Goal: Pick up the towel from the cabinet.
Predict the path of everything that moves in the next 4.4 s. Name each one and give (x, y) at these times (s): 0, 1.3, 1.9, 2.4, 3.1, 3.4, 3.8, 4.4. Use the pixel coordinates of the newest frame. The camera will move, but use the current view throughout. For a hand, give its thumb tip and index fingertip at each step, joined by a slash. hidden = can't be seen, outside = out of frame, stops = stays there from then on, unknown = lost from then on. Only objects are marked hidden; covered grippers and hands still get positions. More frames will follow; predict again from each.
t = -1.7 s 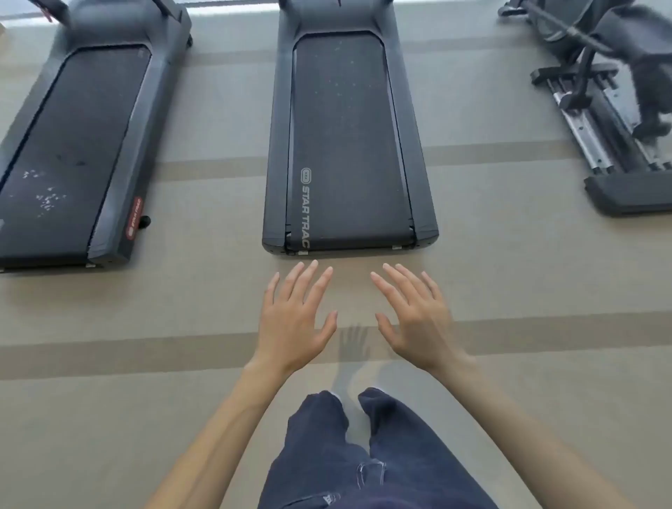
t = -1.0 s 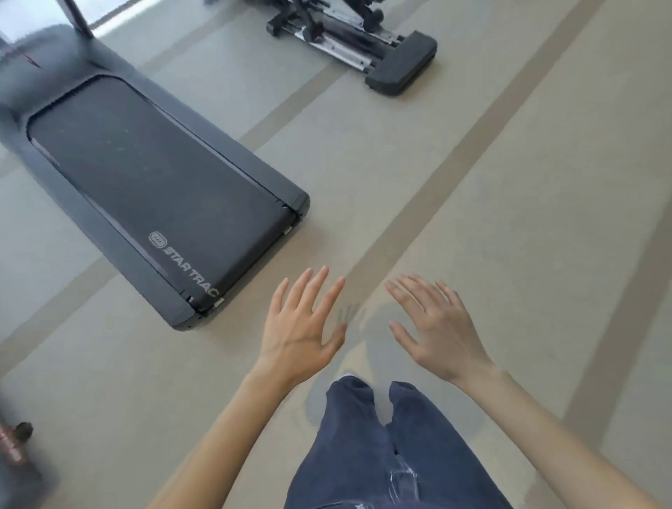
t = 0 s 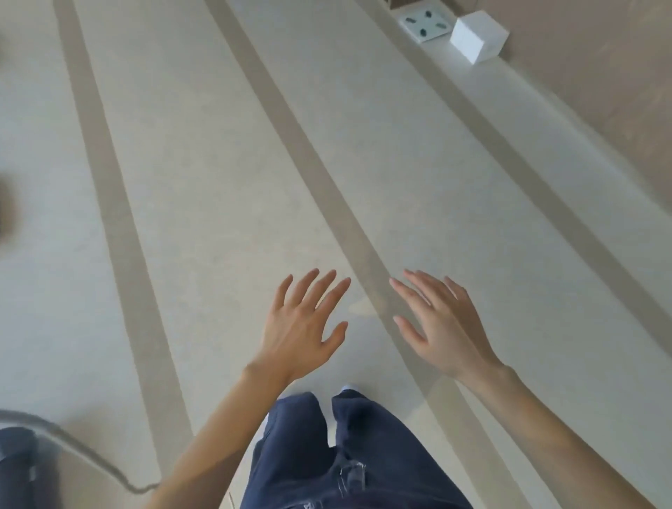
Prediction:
left hand: (343, 322)/(342, 285) (420, 63)/(420, 52) outside outside outside outside outside outside
right hand: (400, 312)/(397, 285) (463, 41)/(456, 54) outside outside outside outside outside outside

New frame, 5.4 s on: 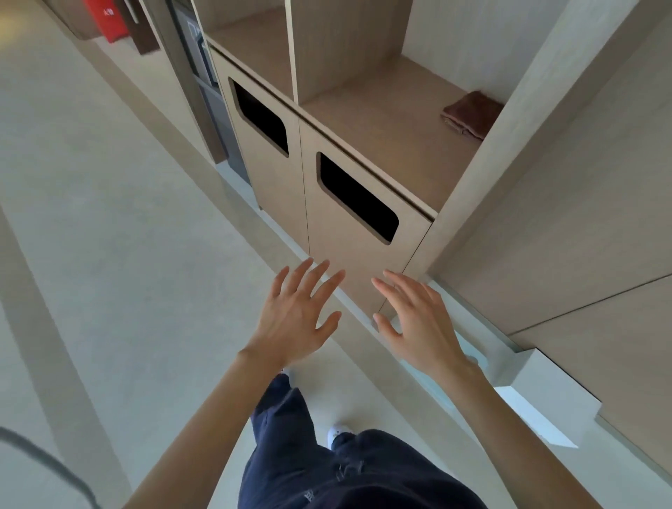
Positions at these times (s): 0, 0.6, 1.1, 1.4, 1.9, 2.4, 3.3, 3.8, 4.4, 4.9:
brown towel: (475, 114) (475, 114) (475, 114) (475, 114) (475, 114) (480, 111) (422, 144) (397, 147) (364, 174) (274, 317)
left hand: (339, 311)/(338, 276) (317, 188)/(333, 172) (357, 167)/(370, 158) (375, 164)/(385, 160) (385, 146)/(397, 142) (379, 145)/(392, 138) (365, 143)/(377, 135) (352, 137)/(368, 134) (349, 150)/(368, 158) (325, 281)/(344, 296)
right hand: (376, 311)/(376, 283) (343, 192)/(359, 179) (382, 168)/(396, 161) (411, 153)/(426, 137) (443, 138)/(464, 122) (450, 132)/(472, 132) (404, 133)/(450, 139) (381, 136)/(407, 145) (369, 175)/(392, 185) (278, 320)/(295, 345)

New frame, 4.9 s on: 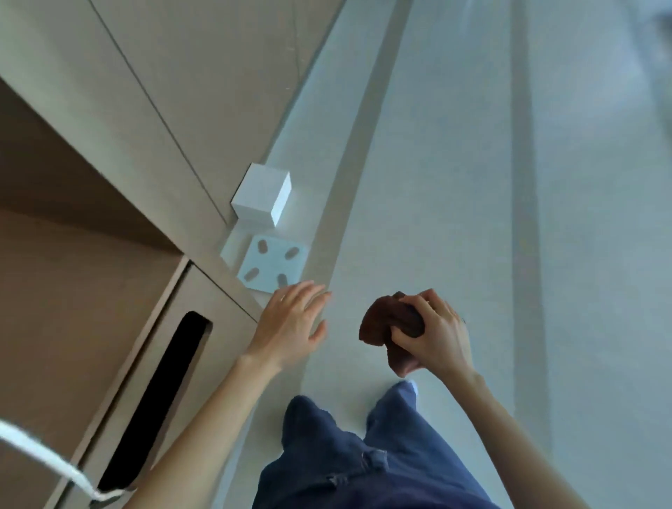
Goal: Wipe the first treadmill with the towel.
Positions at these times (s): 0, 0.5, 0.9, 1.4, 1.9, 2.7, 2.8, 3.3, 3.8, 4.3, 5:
brown towel: (399, 329) (597, 311) (664, 304) outside outside outside outside outside outside outside outside
left hand: (323, 322)/(326, 297) (507, 279)/(503, 268) (570, 268)/(563, 255) (635, 159)/(628, 157) (654, 151)/(640, 154) outside outside outside outside outside outside
right hand: (395, 328)/(397, 306) (576, 305)/(581, 294) (639, 302)/(650, 295) outside outside outside outside outside outside outside outside

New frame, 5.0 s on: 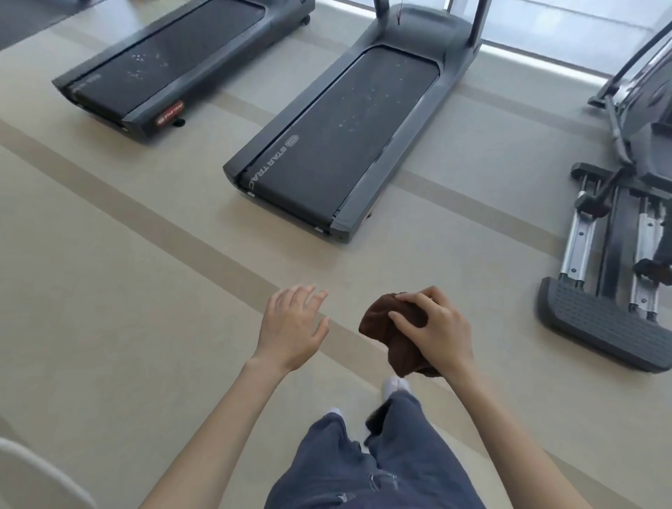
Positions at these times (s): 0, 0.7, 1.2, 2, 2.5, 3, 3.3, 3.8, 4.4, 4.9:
brown towel: (399, 331) (427, 158) (381, 106) (358, 104) (342, 158) (333, 192) (311, 187) (333, 196) (300, 189) (349, 185)
left hand: (324, 316)/(318, 299) (371, 171)/(359, 170) (332, 128)/(323, 135) (338, 133)/(329, 146) (342, 190)/(334, 194) (337, 210)/(325, 209) (336, 209)/(325, 208) (331, 216)/(320, 222) (333, 215)/(321, 222) (336, 199)/(324, 202)
right hand: (392, 313)/(395, 299) (419, 149)/(416, 143) (372, 100)/(369, 95) (351, 103)/(345, 102) (335, 154)/(329, 154) (330, 200)/(325, 195) (305, 192)/(301, 188) (328, 202)/(326, 198) (293, 194)/(291, 190) (344, 188)/(343, 185)

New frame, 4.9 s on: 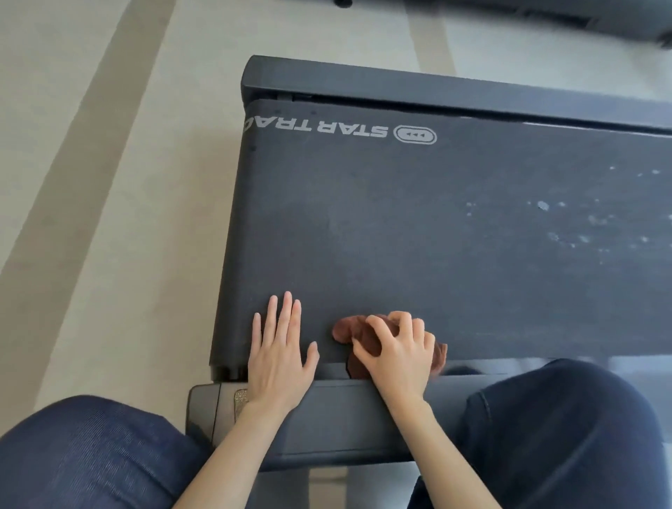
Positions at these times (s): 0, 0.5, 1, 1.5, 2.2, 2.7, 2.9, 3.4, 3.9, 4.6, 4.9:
brown towel: (386, 345) (388, 242) (411, 308) (427, 266) (468, 286) (523, 342) (528, 334) (545, 307) (555, 292) (581, 297) (595, 302)
left hand: (311, 341)/(292, 307) (315, 340)/(303, 305) (359, 331)/(352, 296) (372, 322)/(366, 284) (413, 316)/(399, 284) (419, 315)/(402, 280) (426, 316)/(410, 280) (485, 290)/(472, 257) (485, 299)/(476, 264) (513, 326)/(508, 293) (513, 327)/(508, 294)
right hand: (363, 337)/(375, 327) (364, 233)/(379, 225) (386, 291)/(402, 289) (403, 255)/(415, 239) (449, 271)/(450, 258) (499, 347)/(498, 331) (507, 326)/(502, 310) (532, 290)/(524, 279) (531, 281)/(536, 270) (562, 278)/(575, 269) (574, 283)/(589, 277)

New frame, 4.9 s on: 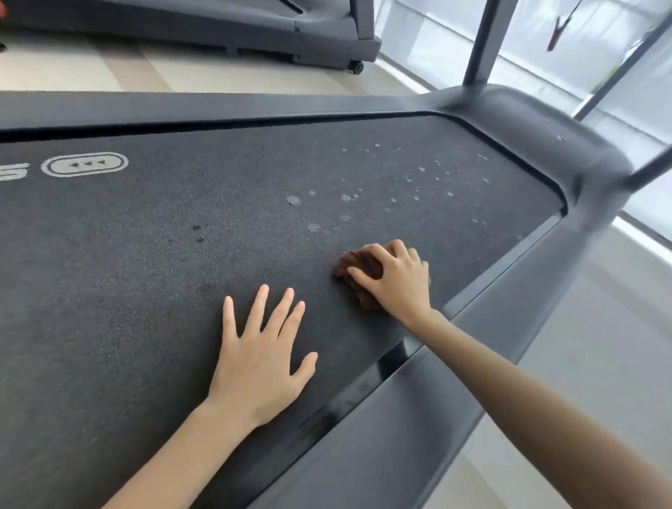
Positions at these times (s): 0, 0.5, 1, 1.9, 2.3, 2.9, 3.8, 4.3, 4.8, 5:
brown towel: (378, 276) (426, 247) (415, 298) (422, 254) (398, 221) (481, 255) (479, 257) (453, 195) (479, 211) (515, 235)
left hand: (309, 356)/(293, 315) (343, 322)/(329, 288) (371, 288)/(354, 261) (364, 281)/(351, 255) (383, 282)/(351, 258) (434, 240)/(408, 218) (428, 247)/(402, 230) (445, 218)/(427, 192) (449, 217)/(426, 200) (449, 216)/(426, 199)
right hand: (350, 266)/(363, 252) (407, 232)/(420, 225) (392, 293)/(397, 278) (406, 258)/(400, 246) (380, 215)/(379, 205) (465, 255)/(459, 245) (463, 254)/(464, 244) (436, 188)/(443, 181) (467, 205)/(463, 199) (504, 238)/(498, 229)

